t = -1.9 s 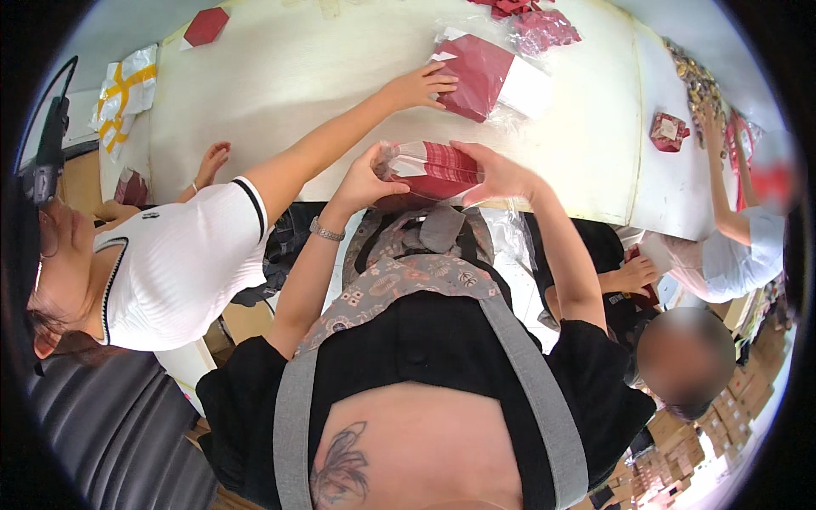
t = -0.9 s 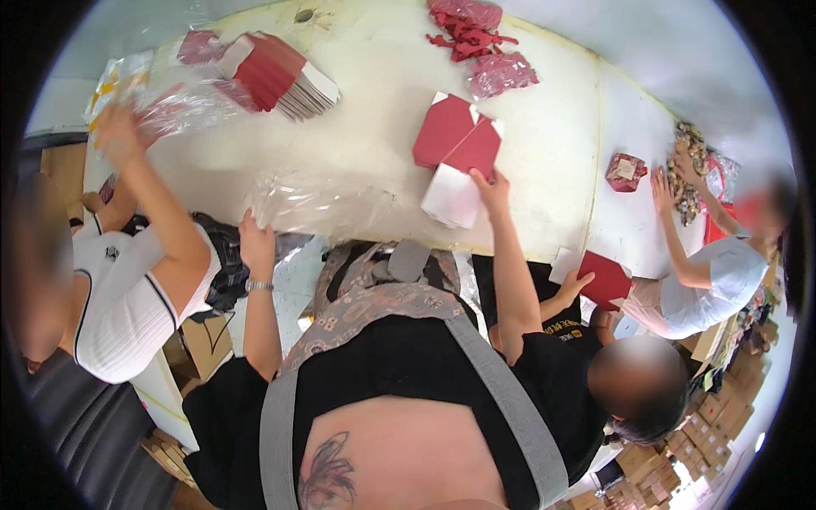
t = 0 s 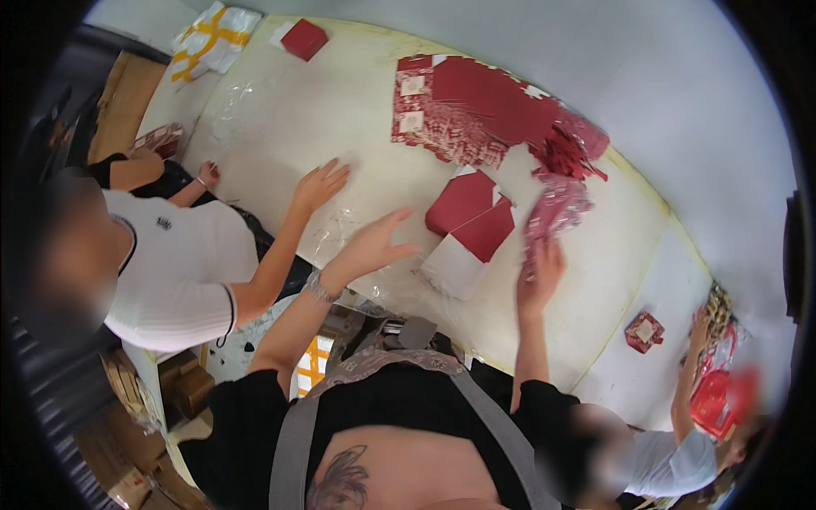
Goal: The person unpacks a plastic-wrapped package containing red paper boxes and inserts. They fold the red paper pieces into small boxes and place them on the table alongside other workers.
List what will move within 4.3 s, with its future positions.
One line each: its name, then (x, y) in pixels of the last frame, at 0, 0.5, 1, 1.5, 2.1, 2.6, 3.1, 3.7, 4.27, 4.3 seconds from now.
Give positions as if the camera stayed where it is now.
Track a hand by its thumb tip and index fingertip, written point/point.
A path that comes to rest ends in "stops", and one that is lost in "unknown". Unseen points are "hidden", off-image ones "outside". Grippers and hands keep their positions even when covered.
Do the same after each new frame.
bunch of red ribbon handles: (556, 210) (418, 210) (441, 316) (454, 319) (507, 296) (563, 309) (579, 317) stops
small clear plastic bag: (556, 210) (416, 204) (447, 348) (469, 339) (514, 302) (570, 289) (548, 245) (468, 215) (359, 158) (359, 158)
red ribbon handle: hidden hidden hidden hidden hidden (551, 271) (521, 255) (486, 208) (450, 165) (450, 165)
left hand: (405, 252)/(408, 221) (409, 167)/(426, 159) (450, 254)/(452, 202) (446, 296)/(458, 251) (508, 271)/(507, 258) (577, 249)/(579, 244) (538, 206)/(541, 210) (465, 172)/(462, 171) (337, 86)/(327, 79) (321, 72)/(304, 73)
right hand: (531, 255)/(533, 235) (464, 271)/(476, 238) (522, 327)/(524, 322) (530, 305)/(530, 295) (529, 288)/(515, 268) (568, 317)/(569, 310) (544, 279)/(547, 268) (462, 230)/(457, 225) (563, 281)/(566, 279) (564, 282)/(566, 282)

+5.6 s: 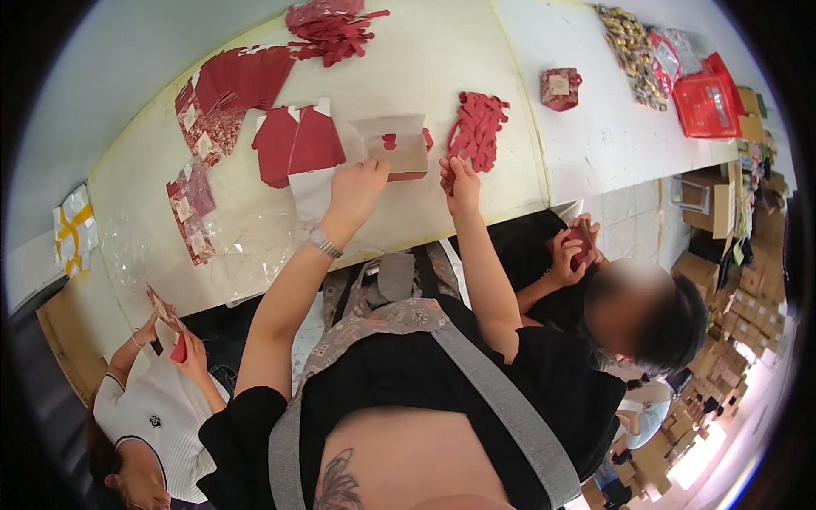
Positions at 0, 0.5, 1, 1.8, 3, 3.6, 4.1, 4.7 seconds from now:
stack of flat red box blanks: (301, 156) (301, 156) (301, 156) (293, 148) (294, 173) (308, 174) stops
large clear plastic wrapper: (255, 236) (255, 236) (255, 236) (255, 236) (246, 254) (264, 320) hidden hidden
small clear plastic bag: (195, 198) (195, 198) (195, 198) (195, 198) (197, 204) (261, 318) hidden hidden
red box with open white lid: (398, 150) (369, 149) (398, 125) stops
red paper box with folding flaps: (581, 242) (581, 242) (581, 242) (581, 242) (581, 242) (581, 242) (581, 242) (458, 149)
left hand: (372, 177)/(372, 171) (340, 185)/(348, 159) (302, 199)/(281, 181) (300, 159)/(291, 162) (225, 229)/(221, 226) (253, 323)/(248, 314) (492, 184)/(498, 133) (461, 177)/(446, 125)
right hand: (454, 160)/(450, 158) (480, 174)/(480, 168) (435, 144)/(444, 130) (317, 127)/(336, 135) (317, 159)/(332, 153) (547, 161)/(600, 173) (522, 140)/(572, 120) (468, 196)/(519, 136)

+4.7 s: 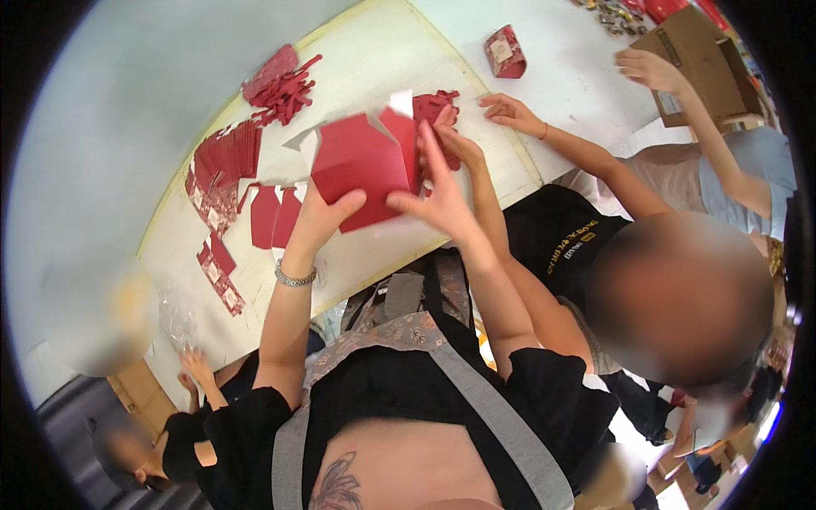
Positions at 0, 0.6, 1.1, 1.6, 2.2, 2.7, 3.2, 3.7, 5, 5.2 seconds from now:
red paper box with folding flaps: (366, 168) (392, 253) (380, 262) (374, 255) (388, 267) (402, 318) (407, 330) (414, 324) (402, 234) (404, 216)
left hand: (363, 196)/(346, 151) (367, 262)/(349, 192) (351, 268)/(356, 206) (347, 244)/(347, 210) (363, 255)/(353, 216) (354, 320)/(369, 285) (393, 329)/(387, 323) (398, 337)/(390, 320) (395, 261)/(389, 233) (398, 240)/(389, 216)
right hand: (387, 209)/(432, 127) (404, 263)/(426, 190) (547, 180)/(473, 146) (389, 243)/(393, 199) (429, 229)/(442, 193) (454, 289)/(440, 255) (440, 356)/(442, 341) (427, 260)/(418, 266) (393, 262)/(438, 188) (397, 244)/(445, 175)

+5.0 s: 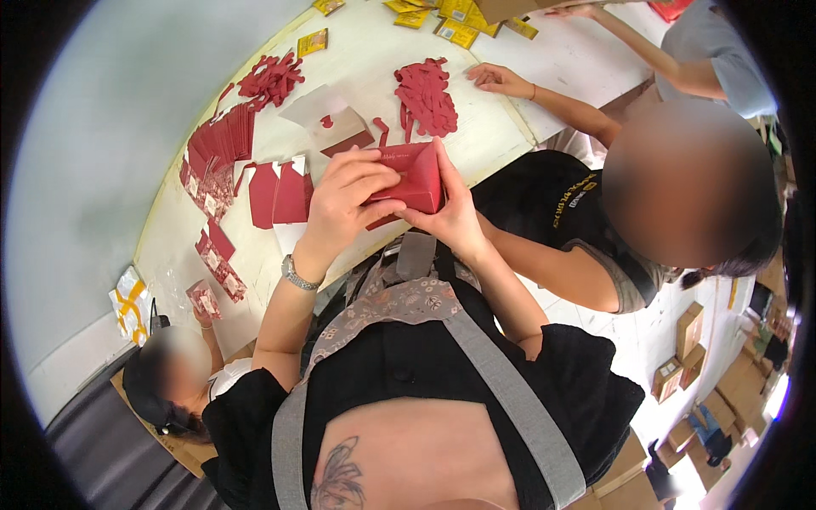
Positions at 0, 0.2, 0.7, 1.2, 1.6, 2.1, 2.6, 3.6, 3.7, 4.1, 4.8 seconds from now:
red paper box with folding flaps: (405, 180) (406, 164) (385, 97) (475, 148) (491, 152) (476, 143) (408, 95) hidden hidden hidden hidden
red floral paper sleeve: hidden hidden hidden hidden hidden hidden hidden (337, 209) (336, 194) (305, 221) (311, 198)
red ribbon handle: (384, 131) (384, 131) (384, 131) (384, 131) (384, 131) (384, 131) (384, 131) (384, 131) (384, 131) (384, 131) (367, 206)
left hand: (400, 207)/(392, 178) (402, 188)/(391, 163) (358, 126)/(346, 104) (463, 204)/(444, 111) (485, 197)/(471, 106) (471, 156)/(445, 72) (366, 82)/(392, 94) (327, 231)/(314, 205) (335, 241)/(322, 213) (308, 237)/(312, 232) (374, 211)/(382, 201)
right hand: (397, 213)/(438, 136) (399, 196)/(444, 125) (442, 189)/(432, 170) (472, 145)/(447, 120) (483, 148)/(457, 126) (461, 116)/(430, 95) (455, 82)/(427, 72) (381, 231)/(348, 201) (372, 227)/(343, 202) (386, 130)/(393, 121) (371, 190)/(372, 185)

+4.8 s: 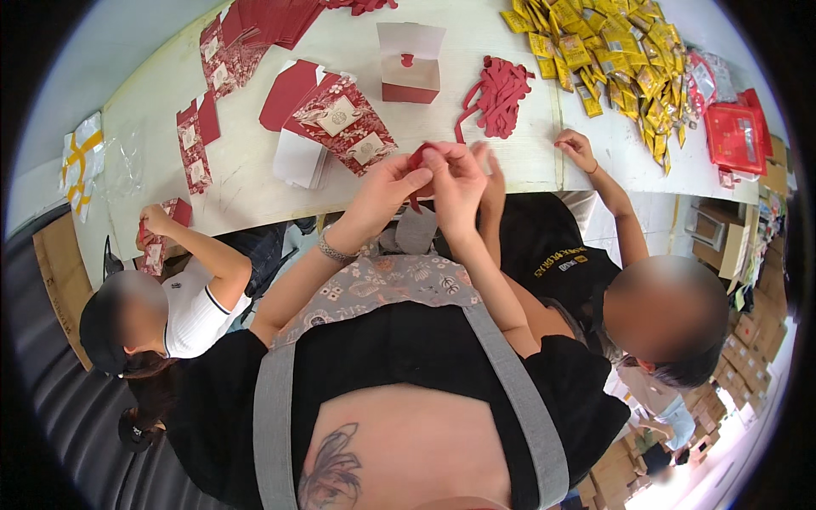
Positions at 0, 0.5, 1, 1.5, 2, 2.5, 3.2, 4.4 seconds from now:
red floral paper sleeve: (344, 125) (344, 125) (344, 125) (293, 178) (315, 160) (329, 216) (341, 204) (312, 230)
red ribbon handle: (417, 166) (470, 257) (448, 165) (405, 152) (395, 151) (355, 220) (357, 214) hidden
left hand: (425, 175)/(432, 169) (452, 253)/(455, 251) (357, 166)/(319, 128) (258, 163)/(256, 140) (254, 156)/(269, 144) (335, 247)/(341, 236) (343, 237)/(342, 216) (297, 230)/(294, 225)
right hand: (434, 154)/(436, 149) (460, 218)/(450, 213) (449, 156)/(454, 137) (401, 150)/(395, 142) (386, 162)/(379, 146) (364, 224)/(358, 212) (359, 214)/(362, 206) (301, 234)/(290, 208)

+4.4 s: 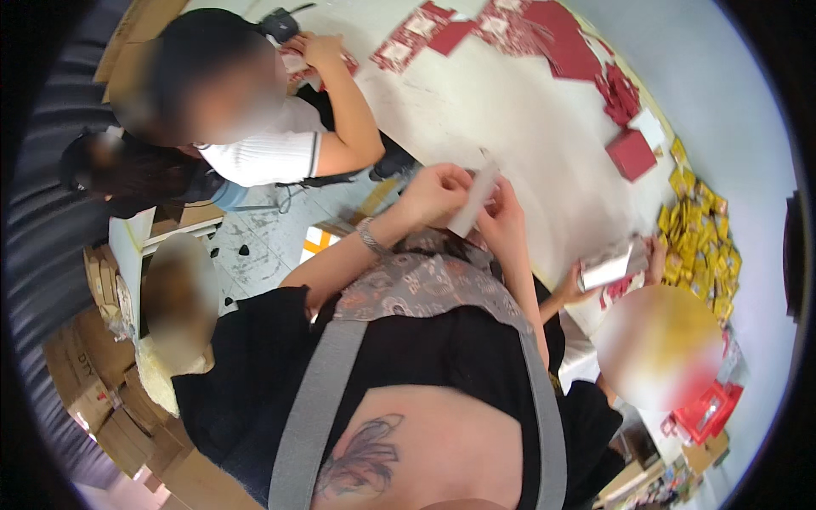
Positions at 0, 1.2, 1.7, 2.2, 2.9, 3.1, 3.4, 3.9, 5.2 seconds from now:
stack of flat red box blanks: (612, 268) (612, 268) (612, 268) (612, 268) (612, 268) (612, 268) (612, 268) (612, 268) (626, 206)
red floral paper sleeve: (473, 204) (482, 244) (471, 230) (504, 137) (430, 27) (441, 27) (472, 41) outside outside
red ribbon handle: hidden (476, 221) (486, 242) (528, 159) (424, 21) outside (434, 4) outside hidden
left hand: (472, 195)/(470, 188) (467, 222)/(476, 206) (481, 224)/(486, 213) (460, 173)/(446, 127) (402, 22)/(423, 18) (399, 15)/(416, 10) (415, 19)/(423, 18) (456, 10)/(464, 12) (549, 243)/(550, 230)
right hand: (475, 201)/(484, 176) (489, 220)/(500, 212) (495, 240)/(492, 232) (540, 155)/(536, 153) (545, 151)/(540, 143) (532, 174)/(527, 167) (528, 186)/(523, 180) (515, 210)/(512, 205) (584, 244)/(605, 240)

